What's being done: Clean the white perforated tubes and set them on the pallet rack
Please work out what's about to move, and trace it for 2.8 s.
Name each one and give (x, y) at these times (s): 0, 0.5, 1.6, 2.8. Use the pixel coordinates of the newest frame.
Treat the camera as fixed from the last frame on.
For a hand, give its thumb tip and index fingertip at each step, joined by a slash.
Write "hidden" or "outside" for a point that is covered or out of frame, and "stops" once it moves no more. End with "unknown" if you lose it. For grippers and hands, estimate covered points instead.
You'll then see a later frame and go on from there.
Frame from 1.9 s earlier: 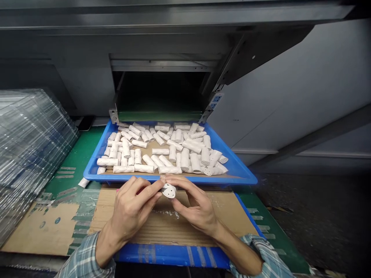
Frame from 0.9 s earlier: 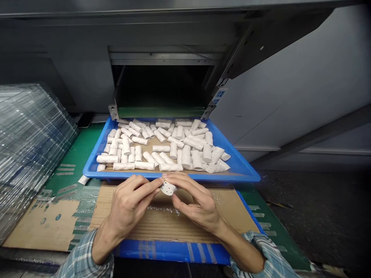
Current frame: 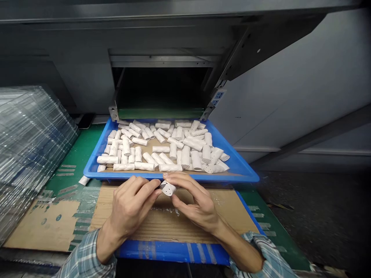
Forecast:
white perforated tube: (168, 188) (167, 183) (180, 185) (167, 194)
pink-handled craft knife: (158, 186) (153, 189) (145, 199) (153, 192)
left hand: (156, 189)/(160, 183) (158, 189)/(162, 185) (162, 191)/(156, 184) (169, 202)/(152, 199)
right hand: (173, 190)/(166, 180) (173, 185)/(166, 178) (188, 199)/(181, 168) (169, 194)/(161, 181)

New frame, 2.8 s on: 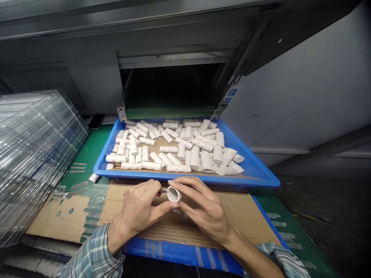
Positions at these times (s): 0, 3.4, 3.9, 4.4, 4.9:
pink-handled craft knife: (159, 192) hidden hidden (112, 213) (114, 216)

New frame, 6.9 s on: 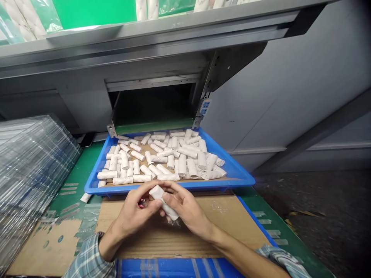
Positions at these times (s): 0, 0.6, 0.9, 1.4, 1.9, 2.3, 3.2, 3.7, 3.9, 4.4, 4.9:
white perforated tube: (164, 202) (162, 189) (162, 190) (159, 190) (162, 191) (162, 191) (164, 193) stops
pink-handled craft knife: (142, 204) (135, 200) (136, 200) (134, 201) (136, 203) stops
left hand: (161, 199)/(161, 183) (156, 196)/(150, 185) (155, 196)/(152, 185) (152, 195)/(152, 184) (154, 197)/(154, 185) (154, 196)/(154, 185) (156, 200)/(157, 190) (156, 200)/(155, 189) (155, 200)/(155, 189) (157, 201)/(157, 191) (157, 200)/(155, 188)
right hand: (163, 192)/(155, 187) (166, 195)/(163, 181) (165, 196)/(162, 183) (170, 196)/(163, 179) (182, 185)/(162, 181) (178, 192)/(163, 181) (179, 192)/(163, 181) (178, 194)/(165, 184) (179, 195)/(165, 182) (180, 194)/(168, 186) (175, 199)/(168, 183)

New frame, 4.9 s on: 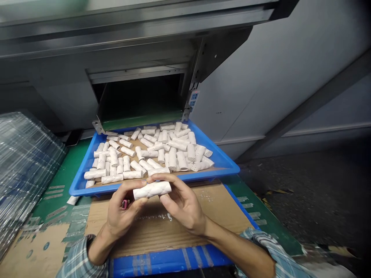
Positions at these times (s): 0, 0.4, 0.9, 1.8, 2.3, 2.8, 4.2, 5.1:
white perforated tube: (152, 190) (156, 184) (156, 187) (156, 189) (151, 187) (150, 188) (149, 191) (148, 193)
pink-handled craft knife: (125, 204) (113, 195) (110, 200) (110, 201) (126, 200) (127, 200) (121, 201) (120, 202)
left hand: (145, 197)/(144, 184) (136, 187)/(138, 182) (150, 193)/(143, 178) (149, 195)/(144, 181) (145, 193)/(142, 181) (145, 193)/(144, 183) (149, 200)/(141, 198) (149, 202)/(140, 198)
right hand: (162, 195)/(155, 179) (161, 190)/(158, 177) (160, 194)/(155, 182) (160, 196)/(155, 184) (155, 192)/(155, 170) (152, 195)/(147, 181) (155, 196)/(143, 185) (155, 197)/(142, 186)

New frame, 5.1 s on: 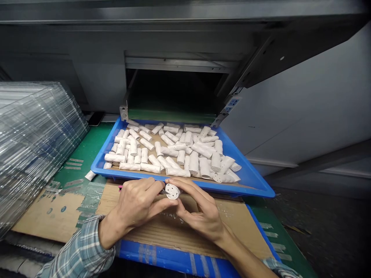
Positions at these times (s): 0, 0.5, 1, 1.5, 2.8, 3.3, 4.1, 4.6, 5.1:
white perforated tube: (172, 191) (172, 188) (172, 191) (174, 191) (182, 191) (181, 189) (180, 189) (180, 186) (179, 186)
pink-handled craft knife: (142, 191) (144, 191) (145, 191) (143, 191) hidden hidden hidden (160, 190) (162, 186)
left hand: (176, 200)/(161, 192) (172, 195)/(162, 194) (175, 198)/(166, 189) (176, 197)/(164, 191) (167, 193)/(179, 180) (166, 192)/(177, 181) (167, 191)/(175, 181) (167, 190)/(167, 187) (169, 187)/(170, 186)
right hand: (177, 196)/(169, 182) (175, 193)/(171, 180) (172, 196)/(167, 182) (175, 196)/(169, 179) (182, 189)/(185, 185) (183, 188)/(185, 184) (181, 188)/(182, 184) (184, 183)/(177, 186) (184, 183)/(180, 185)

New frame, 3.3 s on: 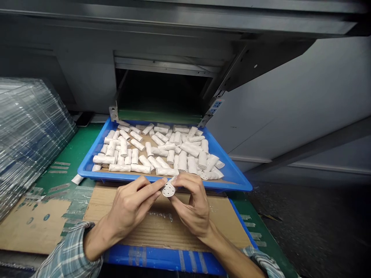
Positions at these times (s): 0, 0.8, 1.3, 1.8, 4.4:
pink-handled craft knife: hidden hidden (149, 190) (151, 186) (153, 168)
left hand: (155, 192)/(165, 180) (156, 191)/(163, 181) (156, 189)/(156, 187) (157, 187)/(158, 186) (173, 171)/(170, 162)

